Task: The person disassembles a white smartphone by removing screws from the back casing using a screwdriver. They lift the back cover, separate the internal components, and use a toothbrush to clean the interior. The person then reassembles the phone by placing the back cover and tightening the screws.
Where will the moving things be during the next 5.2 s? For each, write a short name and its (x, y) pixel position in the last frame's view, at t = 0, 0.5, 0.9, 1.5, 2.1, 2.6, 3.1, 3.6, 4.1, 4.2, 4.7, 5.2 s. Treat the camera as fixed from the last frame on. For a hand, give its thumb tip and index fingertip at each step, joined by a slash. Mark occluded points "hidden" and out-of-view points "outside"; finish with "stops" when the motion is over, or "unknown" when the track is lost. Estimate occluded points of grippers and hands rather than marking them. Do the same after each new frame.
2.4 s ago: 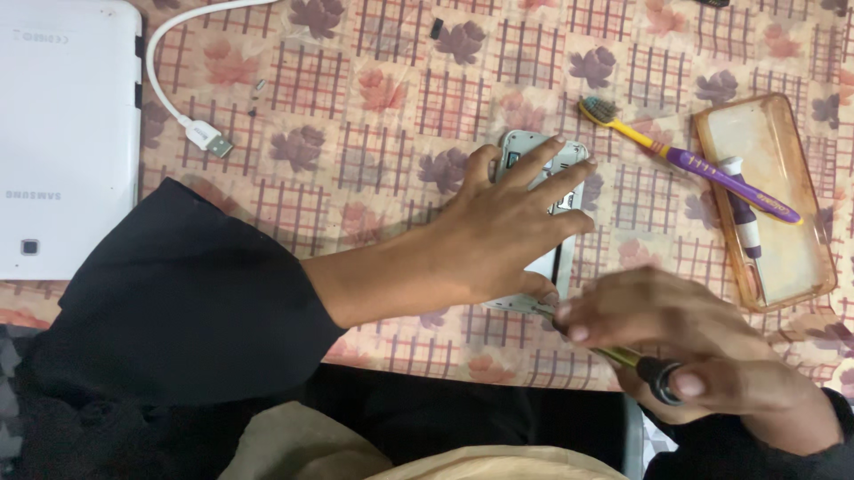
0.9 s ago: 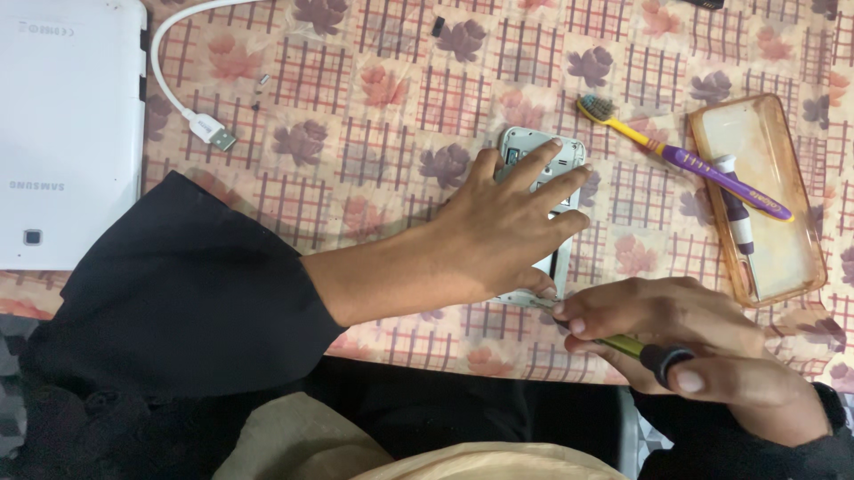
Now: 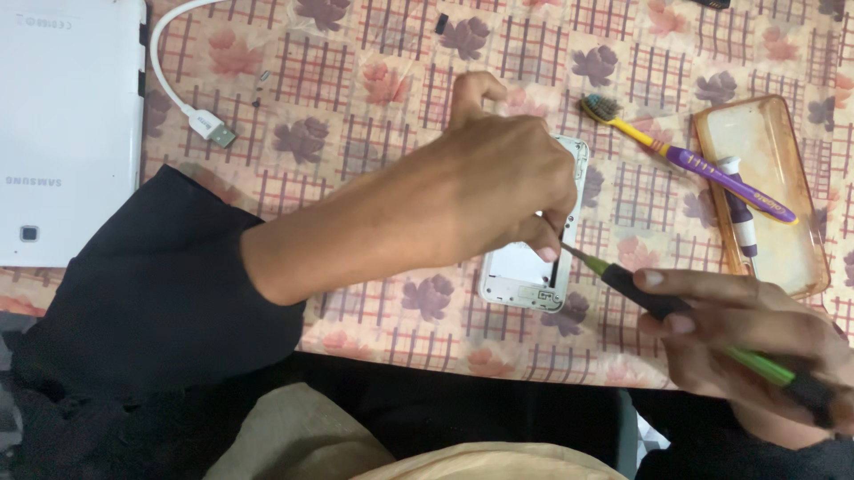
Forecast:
black and green screwdriver: (701, 327) (684, 324) (653, 295) (645, 315) (640, 315) (640, 314) (639, 314) (634, 328) (625, 322) (633, 320) (643, 333) (703, 362)
left hand: (546, 241)/(529, 236) (457, 178)/(445, 205) (482, 191)/(459, 204) (525, 298)/(573, 217) (527, 300)/(574, 218) (524, 299)/(572, 219) (526, 300)/(575, 218) (524, 299)/(577, 218) (523, 302)/(576, 223) (524, 304)/(575, 222) (523, 301)/(573, 222) (532, 280)/(556, 290)
right hand: (680, 327)/(684, 290) (620, 327)/(743, 290) (642, 307)/(634, 272) (607, 329)/(647, 294) (584, 317)/(684, 275) (612, 340)/(653, 301) (640, 337)/(627, 306) (624, 352)/(671, 340) (621, 352)/(693, 322) (630, 342)/(699, 316) (616, 348)/(638, 319) (702, 361)/(719, 331)

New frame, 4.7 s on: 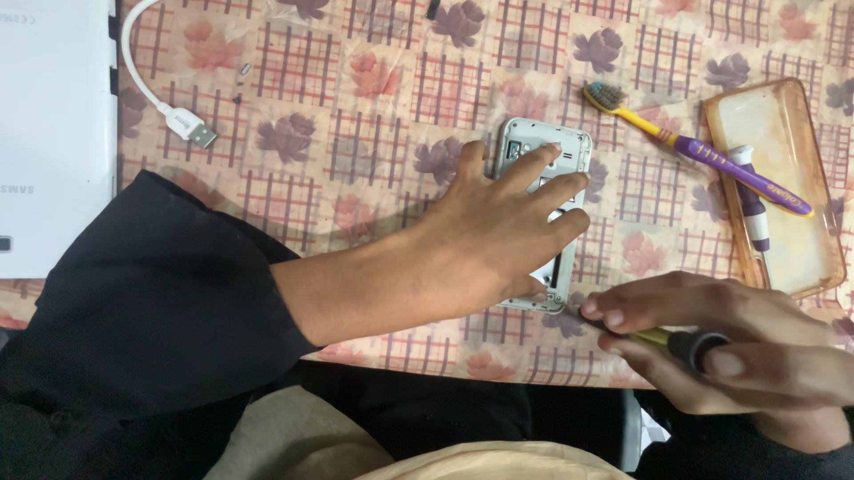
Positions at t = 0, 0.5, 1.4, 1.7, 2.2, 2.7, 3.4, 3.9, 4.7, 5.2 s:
black and green screwdriver: (646, 335) (707, 363) (752, 355) (759, 362) (765, 357) (663, 285) (656, 252) (667, 248) (735, 191) (679, 206)
smartphone body: (538, 215) (538, 215) (538, 215) (538, 215) (538, 215) (538, 215) (538, 215) (538, 215) (539, 241) (539, 284)
white phone back frame: (542, 189) (542, 189) (542, 189) (542, 189) (542, 189) (542, 189) (542, 189) (542, 189) (546, 218) (547, 261)
left hand: (522, 299)/(574, 217) (532, 278)/(556, 288) (556, 285)/(545, 278) (568, 309)/(565, 278) (557, 301)/(553, 282) (417, 143)/(419, 161) (406, 165)/(388, 191) (402, 160)/(398, 167) (536, 228)/(554, 157) (524, 276)/(546, 222)
right hand: (618, 349)/(641, 320) (706, 361)/(724, 332) (709, 362)/(775, 336) (693, 351)/(766, 329) (703, 338)/(780, 334) (638, 293)/(696, 296) (629, 244)/(669, 260) (629, 239)/(691, 256) (684, 194)/(834, 186) (634, 218)/(748, 181)

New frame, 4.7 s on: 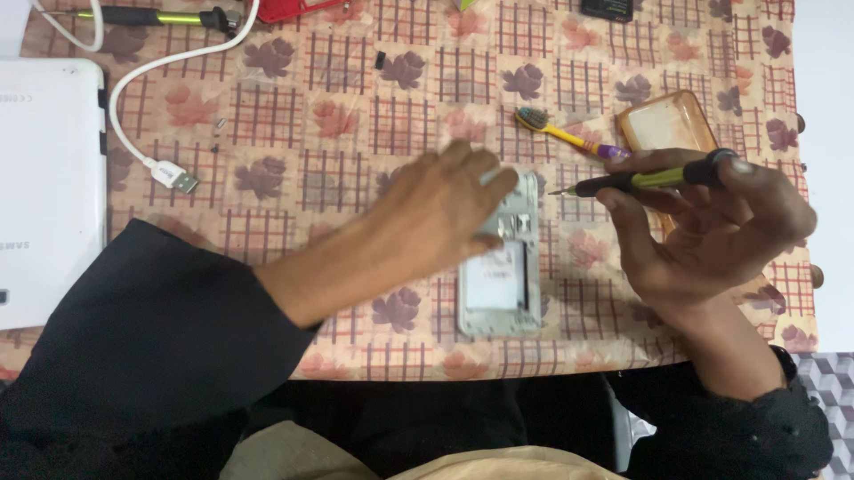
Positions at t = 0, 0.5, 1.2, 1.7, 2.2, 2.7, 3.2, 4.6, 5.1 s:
black and green screwdriver: (643, 180) (603, 199) (601, 190) (598, 192) (597, 195) (595, 195) (600, 184) (596, 178) (603, 189)
smartphone body: (499, 251) (504, 290) stops
white phone back frame: (503, 229) (509, 267) stops
left hand: (496, 240)/(502, 174) (491, 285)/(503, 233) (491, 287)/(503, 235) (489, 283)/(505, 232) (489, 283)/(503, 232) (491, 281)/(502, 234) (489, 282)/(503, 231) (490, 285)/(508, 230) (488, 286)/(502, 234)
right hand: (609, 191)/(706, 164) (573, 216)/(646, 169) (572, 202)/(654, 167) (572, 206)/(652, 166) (572, 207)/(648, 162) (570, 207)/(633, 158) (602, 188)/(662, 151) (585, 202)/(654, 147) (607, 194)/(667, 155)

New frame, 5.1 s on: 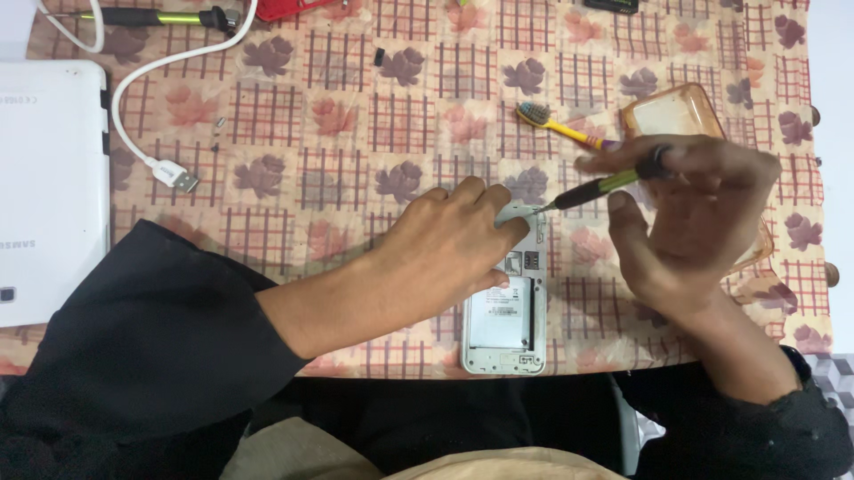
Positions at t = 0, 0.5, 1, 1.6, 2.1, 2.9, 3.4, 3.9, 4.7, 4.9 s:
black and green screwdriver: (606, 184) (608, 189) (611, 191) (600, 192) (649, 208) (585, 166) (576, 155) (577, 157) stops
smartphone body: (504, 288) (504, 288) (504, 288) (504, 288) (504, 288) (504, 288) (508, 290) (543, 209) (519, 211) (516, 210)
white phone back frame: (508, 265) (508, 265) (508, 265) (508, 265) (508, 265) (508, 265) (509, 268) (547, 202) (520, 198) (517, 197)
left hand: (493, 284)/(506, 231) (496, 286)/(512, 229) (494, 288)/(506, 236) (495, 287)/(510, 234) (516, 246)/(511, 194) (361, 188)/(366, 203) (481, 301)/(477, 176) (507, 218)/(522, 120) (487, 215)/(473, 121) (483, 214)/(475, 100)
right hand: (611, 189)/(670, 147) (575, 208)/(659, 149) (575, 210)/(659, 153) (570, 198)/(654, 159) (626, 208)/(765, 176) (600, 163)/(639, 189) (585, 175)/(588, 168) (543, 243)/(556, 168) (526, 240)/(543, 195) (528, 235)/(563, 145)

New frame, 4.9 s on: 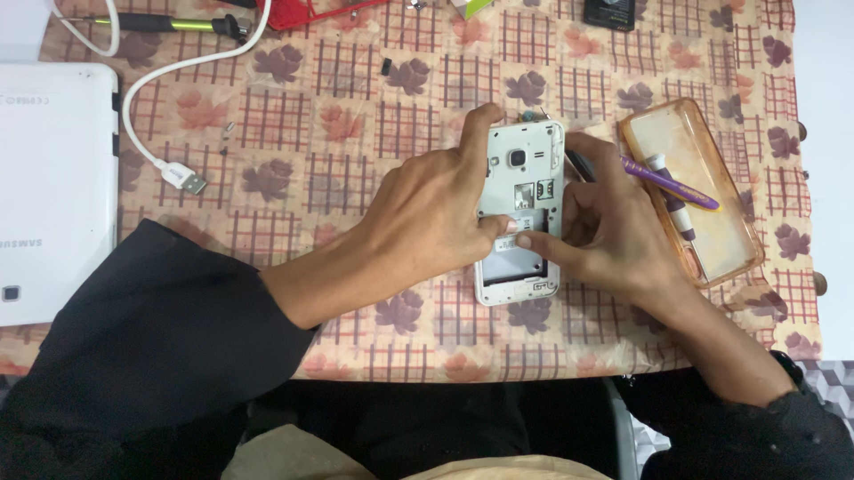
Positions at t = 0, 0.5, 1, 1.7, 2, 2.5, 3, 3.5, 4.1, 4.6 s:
smartphone body: (520, 213) (519, 222) (525, 228) (516, 240) (499, 232) (506, 241) (504, 246) stops
white phone back frame: (522, 201) (517, 205) (517, 209) (508, 216) (496, 209) (503, 216) (503, 221) (510, 192) (434, 108) (425, 105)
left hand: (488, 218)/(482, 107) (493, 230)/(475, 137) (495, 235)/(464, 135) (498, 239)/(463, 140) (478, 228)/(447, 141) (485, 236)/(464, 144) (489, 237)/(457, 150) (484, 184)/(444, 110) (423, 105)/(375, 48) (451, 223)/(462, 207)
right hand: (531, 239)/(565, 152) (533, 224)/(553, 152) (531, 231)/(545, 165) (524, 228)/(553, 145) (510, 325)/(502, 276) (507, 327)/(509, 291) (503, 331)/(503, 296) (568, 228)/(569, 225) (515, 310)/(511, 293) (517, 314)/(509, 300)

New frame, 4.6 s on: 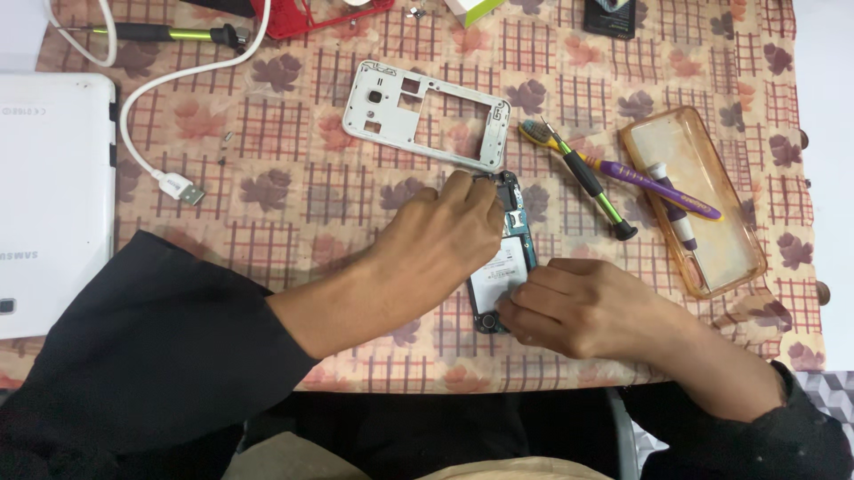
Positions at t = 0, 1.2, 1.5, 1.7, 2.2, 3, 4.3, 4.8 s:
blue-green circuit board: (514, 223) (589, 265) (573, 238) stops
purple and yellow toothbrush: (619, 171) (619, 171) (619, 171) (619, 171) (619, 171) (632, 141) (572, 198) (590, 203)
left hand: (452, 229)/(464, 213) (487, 246)/(450, 195) (462, 231)/(441, 218) (495, 219)/(454, 205) (517, 236)/(502, 152) (487, 300)/(483, 179) (462, 273)/(477, 127) (462, 272)/(472, 134)
right hand: (519, 321)/(511, 306) (575, 304)/(559, 264) (537, 253)/(543, 213) (523, 248)/(533, 195) (593, 224)/(599, 228) (686, 149)/(692, 138) (593, 208)/(592, 201) (614, 222)/(612, 210)

